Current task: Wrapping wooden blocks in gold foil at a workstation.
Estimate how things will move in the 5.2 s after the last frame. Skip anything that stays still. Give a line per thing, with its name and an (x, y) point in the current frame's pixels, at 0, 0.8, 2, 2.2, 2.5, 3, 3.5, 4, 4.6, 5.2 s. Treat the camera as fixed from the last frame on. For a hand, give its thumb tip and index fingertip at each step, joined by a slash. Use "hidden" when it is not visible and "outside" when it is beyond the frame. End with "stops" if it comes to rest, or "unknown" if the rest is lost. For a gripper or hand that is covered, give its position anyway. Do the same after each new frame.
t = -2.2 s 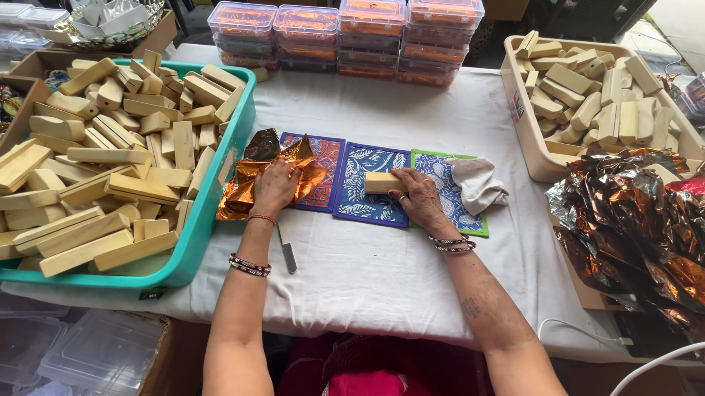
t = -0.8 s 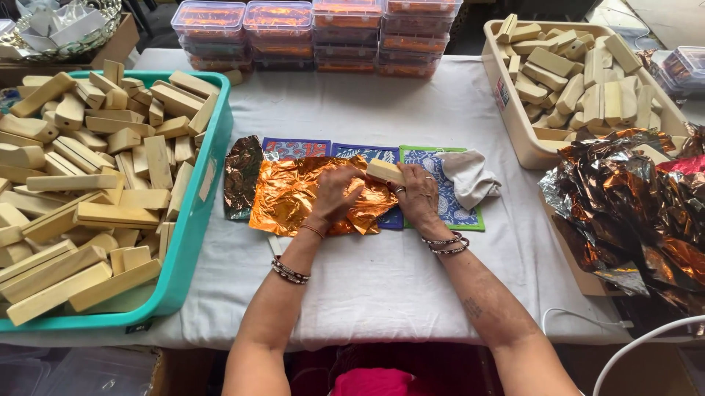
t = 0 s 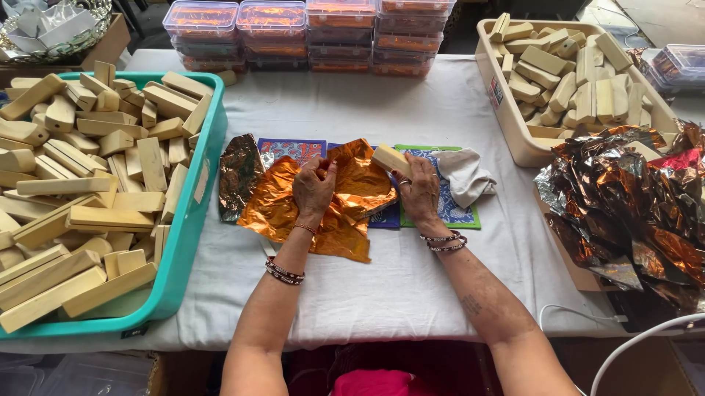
pale wooden block: (391, 161) (384, 167) (319, 230) (355, 179) (389, 169) (388, 158) (352, 189) stops
gold foil sheet with silver back: (359, 176) (365, 177) (333, 175) (340, 157) (364, 165) (367, 167) (377, 158) (373, 166) (374, 169) (370, 171)
crinkled orange-gold foil sheet: (295, 213) (299, 212) (299, 212) (299, 212) (299, 212) (299, 212) (299, 212) (299, 212) (320, 226) (253, 202)
dark bronze foil sheet: (239, 176) (239, 176) (239, 176) (239, 176) (239, 176) (239, 176) (239, 176) (221, 217) (249, 207) (208, 182)
left hand: (334, 164)/(327, 165) (364, 186)/(358, 162) (355, 182)/(350, 165) (355, 182)/(354, 173) (341, 185)/(355, 162) (383, 208)/(367, 180) (323, 156)/(318, 151) (262, 212)/(236, 190) (300, 216)/(283, 211) (215, 204)/(203, 194)
right hand: (393, 173)/(407, 155) (387, 177)/(396, 159) (332, 251)/(329, 217) (358, 194)/(370, 173) (389, 178)/(404, 166) (390, 169)/(407, 155) (357, 197)/(366, 172) (358, 200)/(361, 181) stops

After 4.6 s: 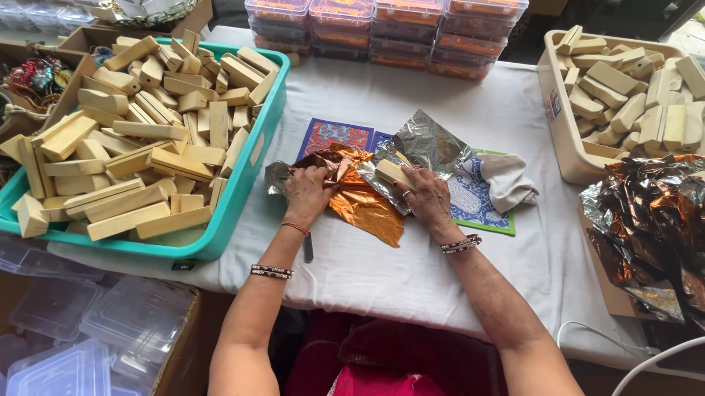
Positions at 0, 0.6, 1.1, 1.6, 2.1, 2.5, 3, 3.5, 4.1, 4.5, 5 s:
pale wooden block: (393, 174) (393, 174) (394, 174) (393, 175) (393, 175) (393, 176) (396, 174) (419, 163) (416, 163) (408, 154) (402, 167)
gold foil sheet with silver back: (416, 156) (412, 158) (403, 159) (401, 163) (399, 164) (399, 162) (405, 157) (406, 159) (368, 139) (402, 140) (386, 136)
crinkled orange-gold foil sheet: (358, 196) (307, 154) (218, 158) (211, 161) (210, 165) (213, 159) (192, 178) stops
dark bronze foil sheet: (295, 173) (268, 138) (181, 167) (179, 163) (201, 176) (202, 167) stops
left hand: (339, 190)/(324, 183) (269, 159)/(261, 148) (203, 186)/(206, 174) (240, 172)/(207, 181) (188, 182)/(164, 156) (229, 172)/(202, 177) (271, 165)/(262, 166) (392, 190)/(391, 192) (396, 192)/(392, 176) (404, 197)/(411, 189) (387, 178)/(383, 169)
right hand: (397, 185)/(403, 167) (398, 184)/(404, 167) (398, 185)/(404, 169) (398, 185)/(404, 168) (398, 186)/(404, 168) (399, 185)/(404, 167) (399, 185)/(406, 167) (417, 174)/(427, 162) (417, 172)/(426, 158) (414, 165)/(427, 147) (408, 175)/(412, 159)

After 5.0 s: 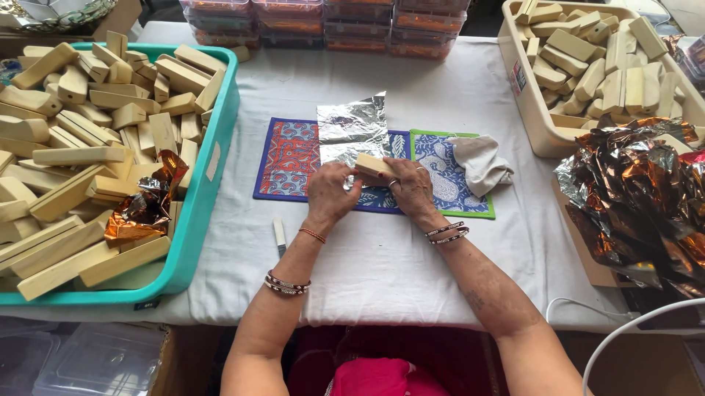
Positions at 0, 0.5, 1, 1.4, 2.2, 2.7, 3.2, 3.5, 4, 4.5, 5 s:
gold foil sheet with silver back: (352, 136) (374, 138) (369, 141) (368, 145) (370, 147) (369, 150) (369, 146) (370, 144) (369, 152) stops
left hand: (359, 180)/(353, 172) (381, 203)/(378, 181) (364, 191)/(361, 187) (359, 178)/(357, 164) (367, 180)/(364, 175) (375, 198)/(372, 171) (372, 185)/(369, 178) (367, 173)/(362, 171) (360, 158)/(356, 160) (373, 180)/(369, 161) (360, 181)/(367, 155)
right hand: (381, 175)/(382, 158) (380, 170)/(387, 148) (381, 177)/(379, 161) (389, 183)/(374, 163) (379, 179)/(375, 164) (385, 180)/(375, 164) (382, 178)/(377, 163) (374, 189)/(383, 160) (381, 172)/(380, 166) (383, 168)/(384, 164) (405, 157)/(401, 155)

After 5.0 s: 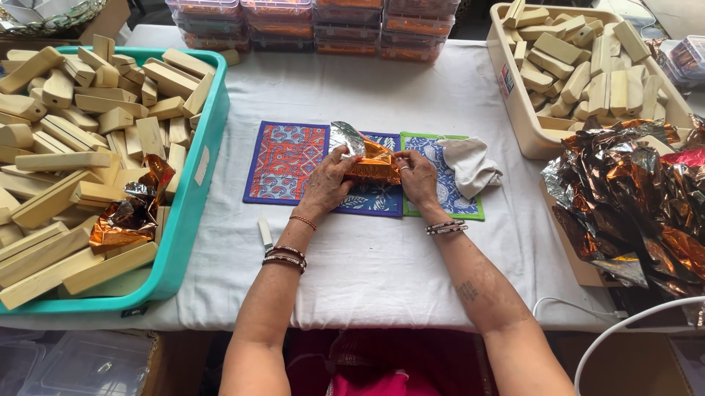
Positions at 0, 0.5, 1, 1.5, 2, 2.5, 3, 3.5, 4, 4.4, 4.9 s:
gold foil sheet with silver back: (366, 156) (360, 154) (363, 149) (358, 155) (363, 164) (364, 170) stops
left hand: (352, 182)/(359, 156) (354, 182)/(357, 155) (350, 189)/(352, 162) (350, 183)/(347, 165) (353, 172)/(348, 171) (353, 165)/(345, 162) (346, 188)/(346, 164) (346, 173)/(342, 163) (353, 166)/(351, 156) (348, 188)/(351, 158) (349, 180)/(345, 167)
right hand: (397, 158)/(393, 156) (379, 168)/(377, 157) (381, 167)/(383, 151) (375, 175)/(376, 163) (379, 165)/(383, 171) (380, 164)/(383, 163) (381, 167)/(383, 152) (376, 171)/(377, 162) (378, 165)/(379, 162) (374, 183)/(379, 161) (376, 175)/(381, 169)

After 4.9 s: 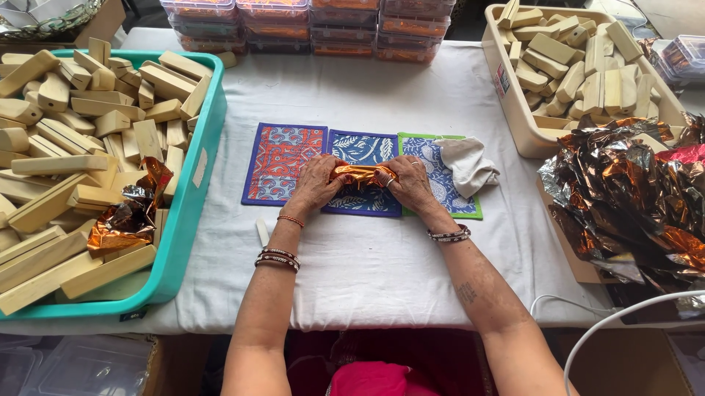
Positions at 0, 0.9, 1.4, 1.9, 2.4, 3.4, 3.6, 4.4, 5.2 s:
pale wooden block: (362, 174) (361, 173) (365, 168) (363, 165) (362, 165) (361, 166) (364, 165) (428, 113) (493, 126)
gold foil sheet with silver back: (362, 174) (360, 173) (365, 168) (363, 165) (362, 165) (361, 166) (365, 165) (428, 113) (493, 126)
left hand: (348, 180)/(344, 167) (344, 174)/(342, 158) (348, 179)/(355, 157) (352, 168)/(351, 152) (434, 255)/(446, 220) (400, 185)/(426, 152) (379, 162)/(407, 135) (378, 187)/(366, 165) (377, 188)/(366, 166)
right hand: (375, 175)/(380, 169) (378, 186)/(376, 166) (383, 172)/(382, 157) (383, 182)/(377, 158) (383, 179)/(379, 156) (384, 180)/(379, 156) (385, 180)/(381, 163) (431, 139)/(450, 121) (483, 144)/(501, 136)

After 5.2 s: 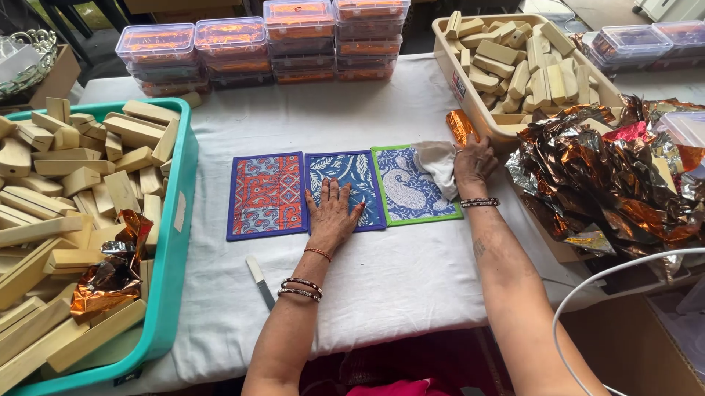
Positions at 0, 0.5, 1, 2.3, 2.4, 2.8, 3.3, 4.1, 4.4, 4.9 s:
pale wooden block: hidden hidden (76, 256) (76, 256) (76, 256) (76, 256) (76, 256) (61, 248) (152, 191) (360, 165)
long pale wooden block: hidden hidden (11, 292) (11, 292) (11, 292) (11, 292) (11, 292) (49, 282) (159, 241) (371, 186)
small white cloth: (437, 166) (437, 166) (437, 166) (437, 166) (437, 166) (437, 166) (437, 166) (437, 166) (437, 166) (452, 172)
left hand: (363, 204)/(349, 184) (362, 204)/(348, 183) (364, 204)/(349, 184) (364, 213)/(356, 193) (358, 213)/(351, 191) (77, 235)/(82, 192) (34, 287)/(20, 225) (67, 269)/(52, 251) (153, 202)/(123, 185) (368, 191)/(360, 180)
right hand: (455, 147)/(471, 138) (469, 150)/(477, 140) (382, 191)/(385, 181) (375, 182)/(381, 163) (376, 182)/(382, 164) (378, 182)/(384, 164) (379, 182)/(385, 165) (382, 180)/(388, 164) stops

